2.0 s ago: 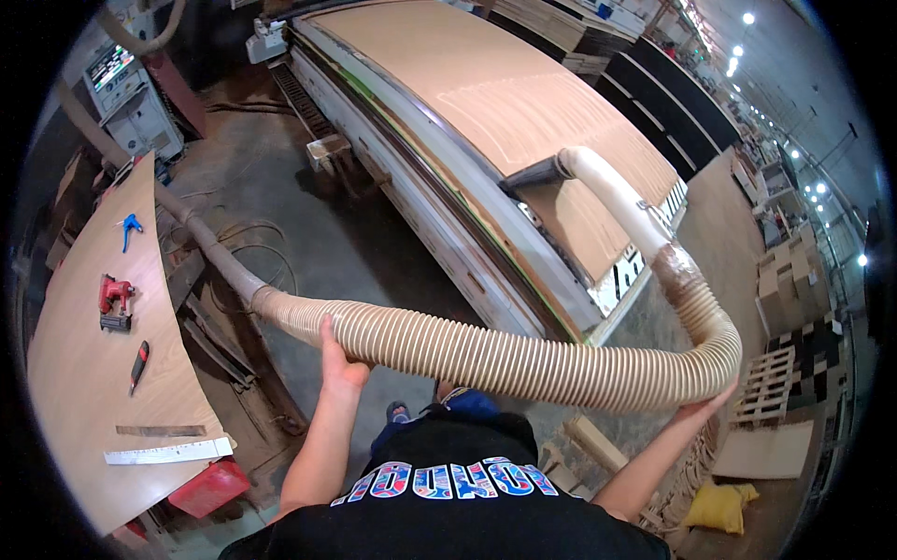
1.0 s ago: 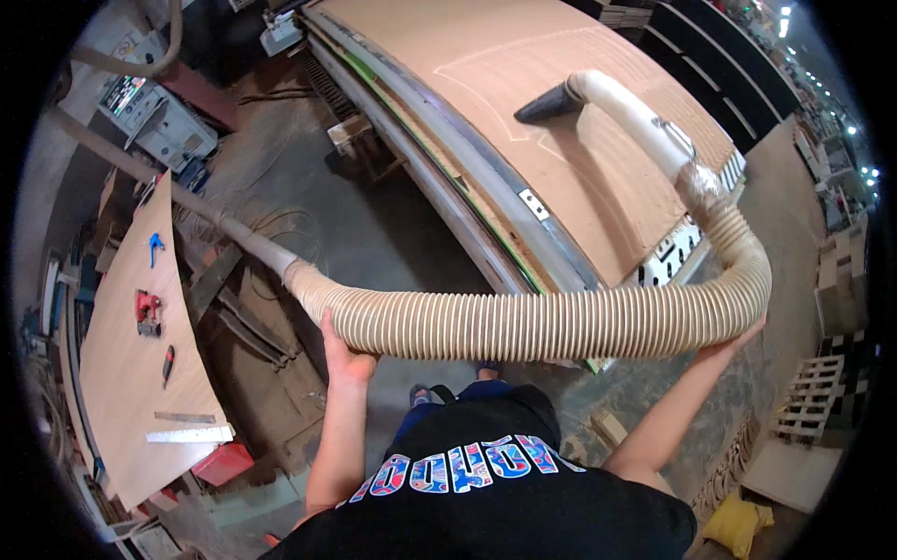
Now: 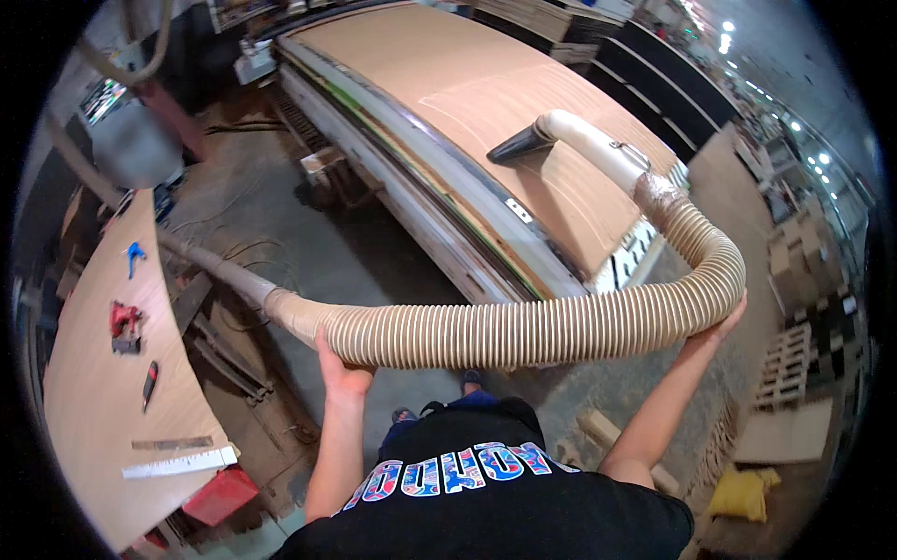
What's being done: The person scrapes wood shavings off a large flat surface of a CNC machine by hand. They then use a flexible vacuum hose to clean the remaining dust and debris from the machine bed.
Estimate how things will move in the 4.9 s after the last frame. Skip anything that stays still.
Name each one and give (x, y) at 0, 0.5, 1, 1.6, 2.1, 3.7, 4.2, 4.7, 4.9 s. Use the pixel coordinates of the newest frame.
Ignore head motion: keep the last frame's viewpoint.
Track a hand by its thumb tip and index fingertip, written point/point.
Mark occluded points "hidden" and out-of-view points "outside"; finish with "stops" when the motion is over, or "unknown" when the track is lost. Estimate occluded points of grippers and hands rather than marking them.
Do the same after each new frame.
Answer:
beige ribbed vacuum hose with nozzle: (526, 333) (521, 374) (496, 219) (431, 147) (390, 134) (436, 114) (433, 170) (523, 175) (522, 154)
left hand: (320, 326)/(351, 317) (316, 301)/(348, 302) (302, 231)/(329, 236) (275, 180)/(299, 181) (301, 130)/(323, 139) (320, 119)/(341, 125) (367, 133)/(386, 148) (390, 138)/(409, 155) (377, 135)/(395, 151)
right hand: (745, 293)/(726, 273) (783, 428)/(784, 400) (695, 225)/(686, 207) (571, 113)/(557, 107) (661, 163)/(677, 182) (629, 128)/(629, 140) (694, 365)/(707, 378) (705, 258)/(702, 254) (695, 203)/(689, 194)

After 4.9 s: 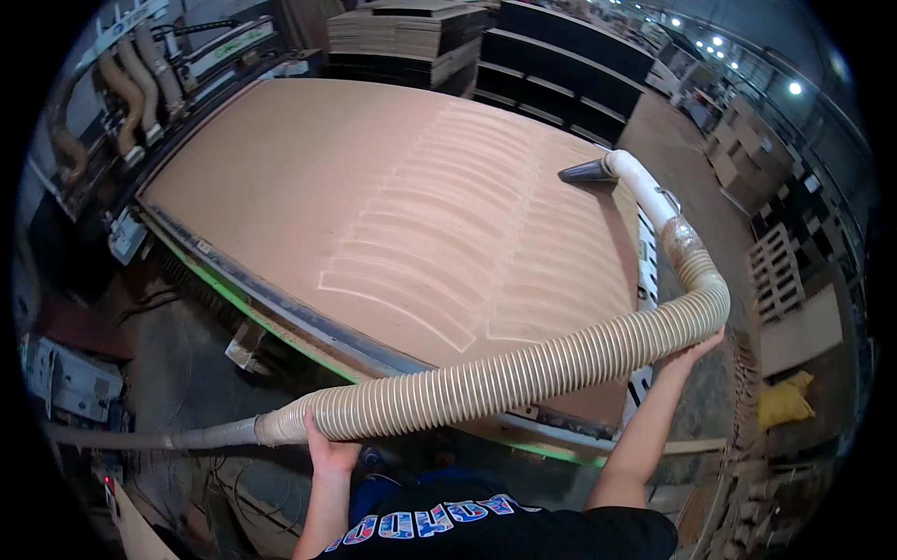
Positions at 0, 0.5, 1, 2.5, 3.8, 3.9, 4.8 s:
beige ribbed vacuum hose with nozzle: (512, 378) (459, 338) (483, 402) (541, 356) (545, 356) (535, 356) (434, 466)
left hand: (304, 408)/(335, 400) (285, 458)/(312, 441) (277, 430)/(307, 420) (342, 461)/(368, 446) (339, 457)/(362, 443) (334, 458)/(357, 442) (238, 427)/(269, 421)
right hand: (721, 322)/(709, 299) (629, 202)/(606, 190) (748, 302)/(722, 282) (694, 228)/(670, 219) (708, 249)/(689, 236) (695, 240)/(673, 233) (761, 406)/(739, 369)

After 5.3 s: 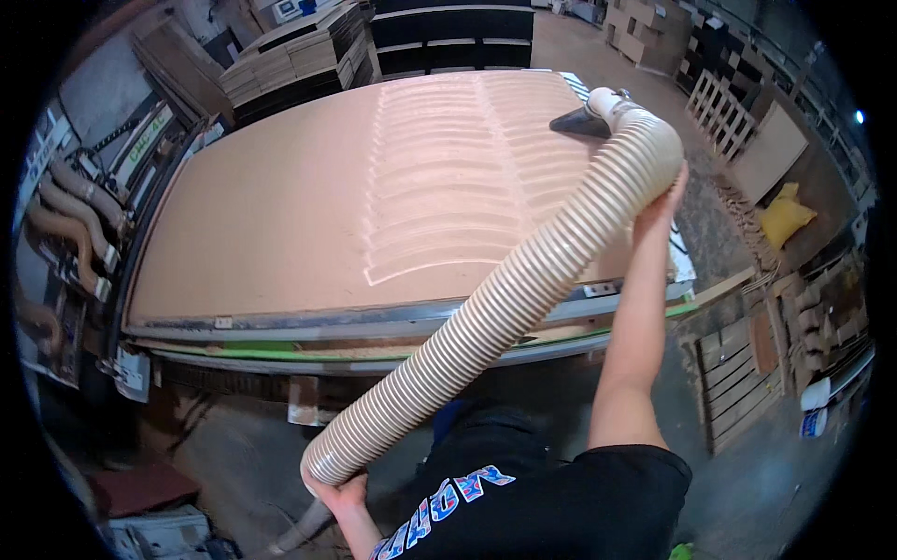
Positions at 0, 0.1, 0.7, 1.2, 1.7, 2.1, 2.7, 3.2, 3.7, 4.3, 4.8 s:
beige ribbed vacuum hose with nozzle: (498, 311) (468, 296) (343, 284) (371, 345) (317, 315) (190, 357) (291, 285) (465, 279) (404, 356) (504, 249) (534, 221)
left hand: (302, 461)/(320, 444) (287, 457)/(306, 442) (240, 438)/(254, 428) (222, 414)/(235, 402) (221, 415)/(234, 405) (216, 448)/(223, 440) (245, 426)/(249, 420) (307, 433)/(306, 417) (311, 421)/(306, 415) (336, 439)/(351, 420) (389, 454)/(389, 440)
right hand: (686, 161)/(655, 143) (639, 151)/(612, 138) (547, 133)/(515, 99) (637, 247)/(603, 194) (434, 297)/(398, 249) (189, 371)/(180, 347) (342, 270)/(329, 245) (584, 222)/(542, 205) (539, 324)/(473, 295) (615, 169)/(568, 168) (628, 154)/(584, 147)

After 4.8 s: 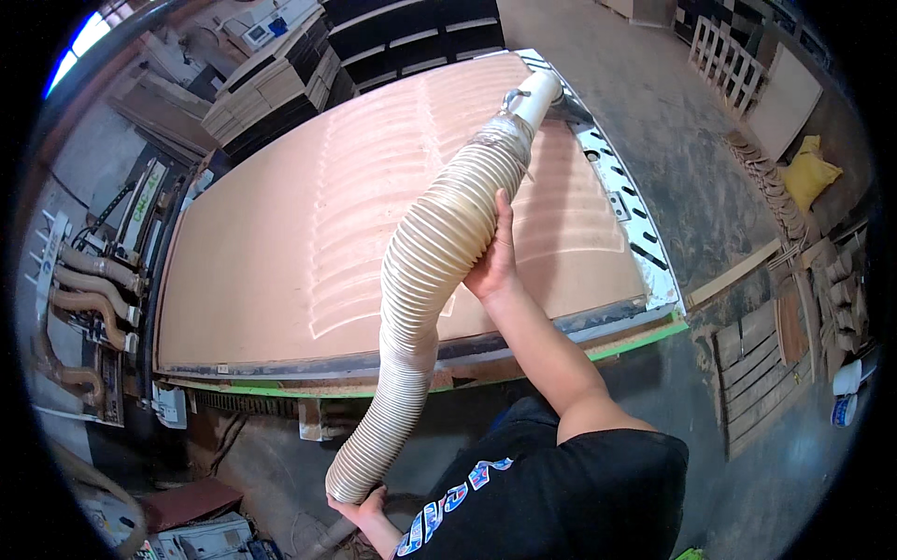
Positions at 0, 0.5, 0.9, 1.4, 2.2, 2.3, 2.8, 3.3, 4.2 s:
beige ribbed vacuum hose with nozzle: (415, 287) (411, 340) (404, 375) (485, 405) (476, 290) (461, 275) (411, 278) (408, 352) (446, 384)
left hand: (324, 488)/(337, 473) (321, 513)/(327, 495) (340, 443)/(357, 426) (341, 415)/(362, 401) (322, 486)/(337, 466) (326, 491)/(342, 469) (345, 481)/(359, 459) (332, 492)/(345, 469) (345, 484)/(360, 458)
right hand: (508, 190)/(453, 192) (541, 262)/(455, 248) (537, 354)/(460, 340) (586, 340)/(549, 344) (588, 139)/(563, 142) (569, 123)/(543, 124) (492, 99)/(471, 103) (503, 150)/(477, 148) (614, 147)/(588, 136)

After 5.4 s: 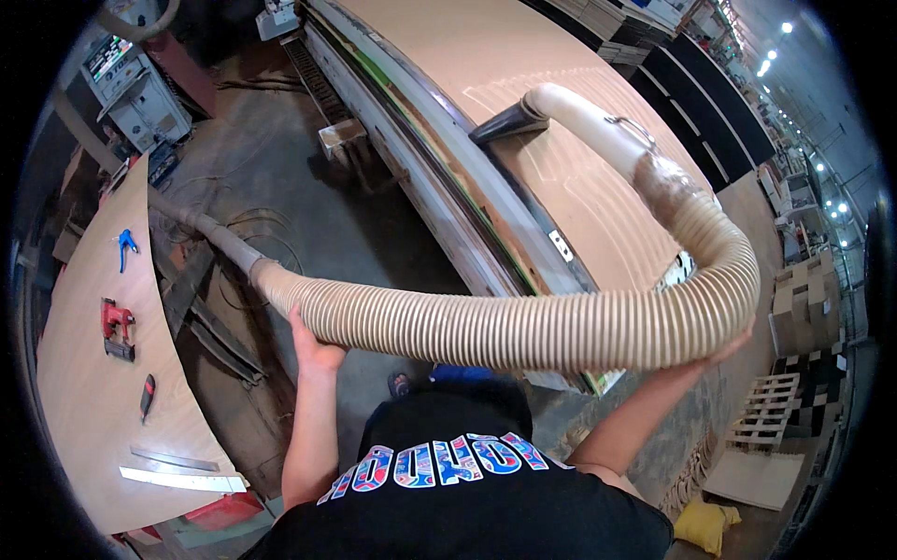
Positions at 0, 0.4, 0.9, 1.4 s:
beige ribbed vacuum hose with nozzle: (519, 333) (524, 386) (518, 306) (483, 177)
left hand: (295, 302)/(324, 294) (316, 303)/(347, 298) (336, 261)/(365, 260) (322, 179)/(347, 187)
right hand: (753, 324)/(741, 296) (747, 439)/(746, 415) (727, 338)/(720, 324) (625, 149)/(612, 146)

